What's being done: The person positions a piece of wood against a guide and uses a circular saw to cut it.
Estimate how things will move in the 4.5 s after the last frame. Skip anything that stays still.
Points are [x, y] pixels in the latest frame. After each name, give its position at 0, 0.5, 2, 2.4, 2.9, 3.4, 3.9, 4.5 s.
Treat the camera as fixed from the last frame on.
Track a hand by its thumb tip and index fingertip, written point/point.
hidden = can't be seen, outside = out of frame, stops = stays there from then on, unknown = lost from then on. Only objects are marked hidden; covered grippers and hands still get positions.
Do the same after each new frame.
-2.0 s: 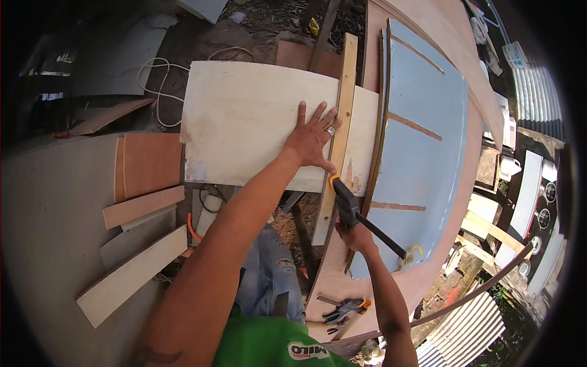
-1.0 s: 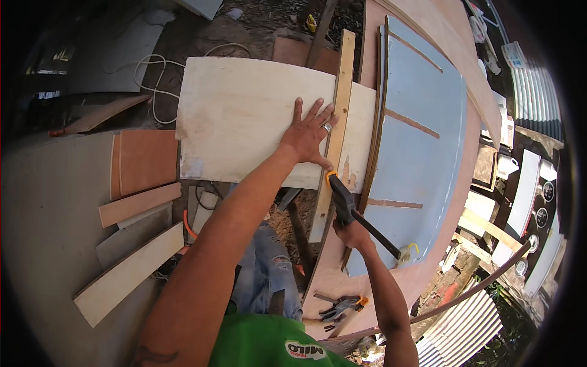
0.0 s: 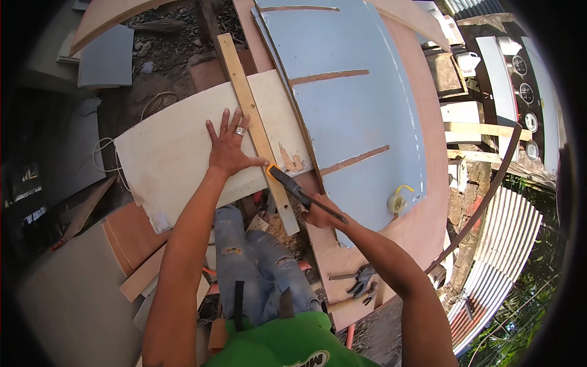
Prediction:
left hand: [267, 166]/[247, 115] [258, 162]/[241, 114] [356, 316]/[355, 302] [338, 295]/[335, 270] [354, 325]/[350, 318] [362, 322]/[360, 318] [366, 324]/[362, 321] [359, 339]/[356, 333]
right hand: [305, 215]/[310, 208] [294, 211]/[303, 204] [333, 308]/[349, 292] [299, 304]/[303, 293] [306, 322]/[310, 314] [312, 319]/[318, 308] [313, 321]/[318, 311] [314, 359]/[331, 355]

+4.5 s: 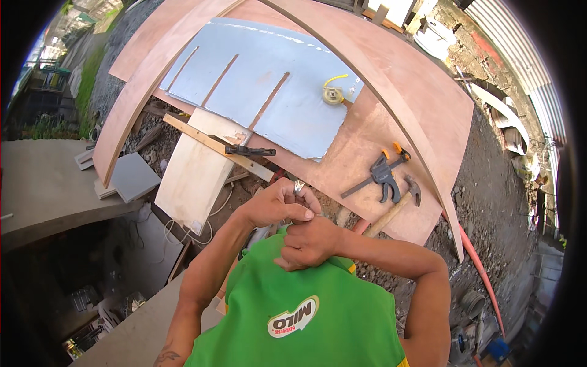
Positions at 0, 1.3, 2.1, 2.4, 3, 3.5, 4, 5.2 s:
black bar clamp with orange pads: [382, 172] [382, 172] [385, 176] [383, 166] [316, 125] [205, 84] [195, 97] [207, 108]
left hand: [307, 215]/[316, 214] [314, 203]/[320, 200] [218, 283]/[218, 288] [226, 287]/[226, 292] [205, 228]/[204, 230] [168, 132]/[179, 138] [186, 119]/[205, 127] [194, 133]/[205, 129]
right hand: [281, 256]/[300, 249] [282, 271]/[307, 260] [378, 192]/[397, 180] [381, 183]/[393, 179] [305, 163]/[300, 142] [199, 71]/[189, 78] [183, 89]/[181, 95] [199, 99]/[195, 108]

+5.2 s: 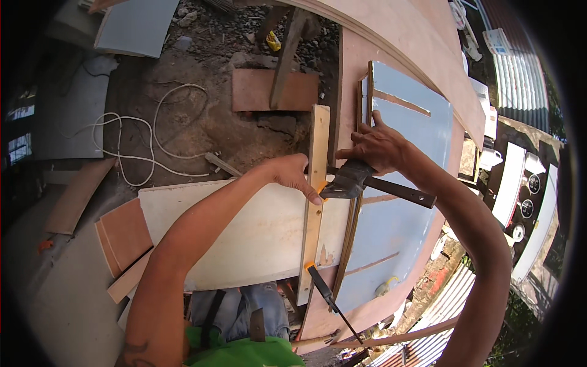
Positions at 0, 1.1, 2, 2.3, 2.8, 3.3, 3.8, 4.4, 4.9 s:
black bar clamp with orange pads: [351, 179] [348, 186] [346, 180] [343, 178] [335, 176] [335, 177] [337, 175] stops
left hand: [319, 205]/[314, 182] [316, 202]/[308, 178] [313, 199]/[311, 179] [308, 198]/[305, 179] [306, 197]/[302, 175] [303, 196]/[306, 177] [304, 196]/[302, 177] [304, 197]/[304, 175] [339, 166]/[317, 134]
right hand: [369, 171]/[350, 159] [355, 167]/[336, 164] [357, 154]/[342, 150] [393, 139]/[395, 154] [364, 110]/[350, 133] [363, 106]/[350, 137] [369, 114]/[355, 129] [366, 107]/[355, 136] [391, 176]/[400, 179]

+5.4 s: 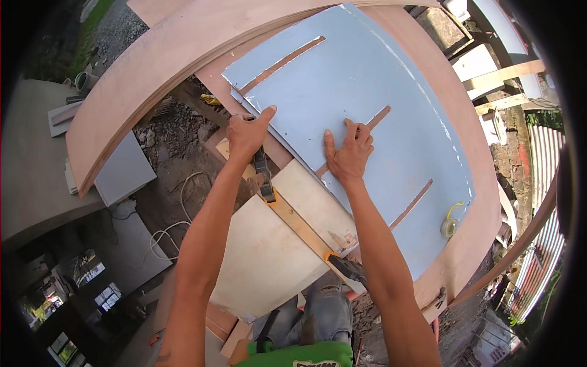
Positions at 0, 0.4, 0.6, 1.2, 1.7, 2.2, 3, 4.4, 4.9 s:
black bar clamp with orange pads: [261, 165] [260, 177] [258, 177] [271, 171] [276, 163] [260, 166] stops
red and gray circular saw: hidden hidden hidden hidden hidden hidden [341, 260] hidden [325, 255]
left hand: [278, 112]/[258, 124] [262, 115]/[251, 120] [259, 115]/[253, 120] [278, 115]/[262, 127] [279, 113]/[261, 118] [244, 234]/[216, 209] [275, 288]/[264, 258] [214, 330]/[215, 312] [224, 309]/[226, 303]
right hand: [329, 133]/[349, 122] [326, 134]/[344, 123] [325, 134]/[343, 121] [330, 133]/[349, 120] [335, 131]/[356, 119] [420, 249]/[414, 229] [401, 311]/[404, 313] [312, 237]/[318, 234] [320, 247]/[322, 246]

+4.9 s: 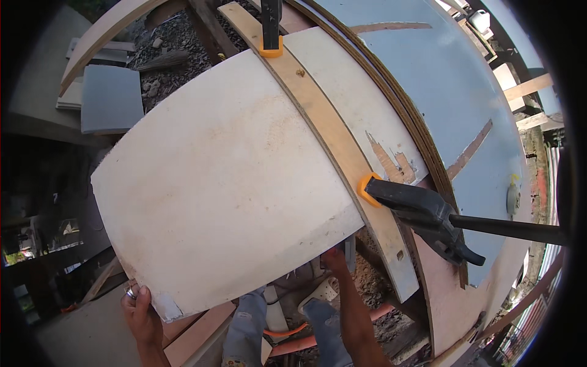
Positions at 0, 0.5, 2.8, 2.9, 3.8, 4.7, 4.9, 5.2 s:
red and gray circular saw: [328, 260] [303, 317] hidden hidden outside outside outside outside
left hand: [143, 288]/[151, 281] [149, 281]/[159, 282] [415, 350]/[347, 348] [414, 345]/[337, 345] [427, 315]/[346, 310] [423, 310]/[344, 310] [421, 308]/[344, 307] [420, 304]/[341, 301]
right hand: [322, 252]/[323, 252] [286, 342]/[290, 333] outside outside outside outside outside outside

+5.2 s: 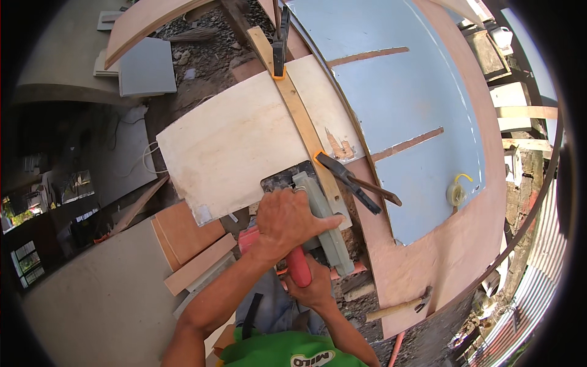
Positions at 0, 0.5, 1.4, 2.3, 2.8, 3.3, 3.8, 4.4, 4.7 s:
red and gray circular saw: [298, 228] [294, 220] [291, 216] [288, 210] [286, 205] [284, 202] [282, 200] [280, 194] [279, 192]
left hand: [336, 221]/[296, 209] [336, 212]/[294, 198] [331, 202]/[294, 194] [327, 191]/[290, 185] [325, 186]/[287, 180] [320, 177]/[283, 173] [319, 168]/[281, 168] [316, 160]/[276, 160] [314, 155]/[272, 156]
right hand: [286, 274]/[294, 262] [287, 266]/[292, 256] [285, 262]/[290, 251] [281, 255]/[286, 244] [279, 252]/[284, 239] [277, 249]/[281, 234] [275, 246]/[279, 233] [268, 239]/[275, 227] [265, 235]/[273, 225]

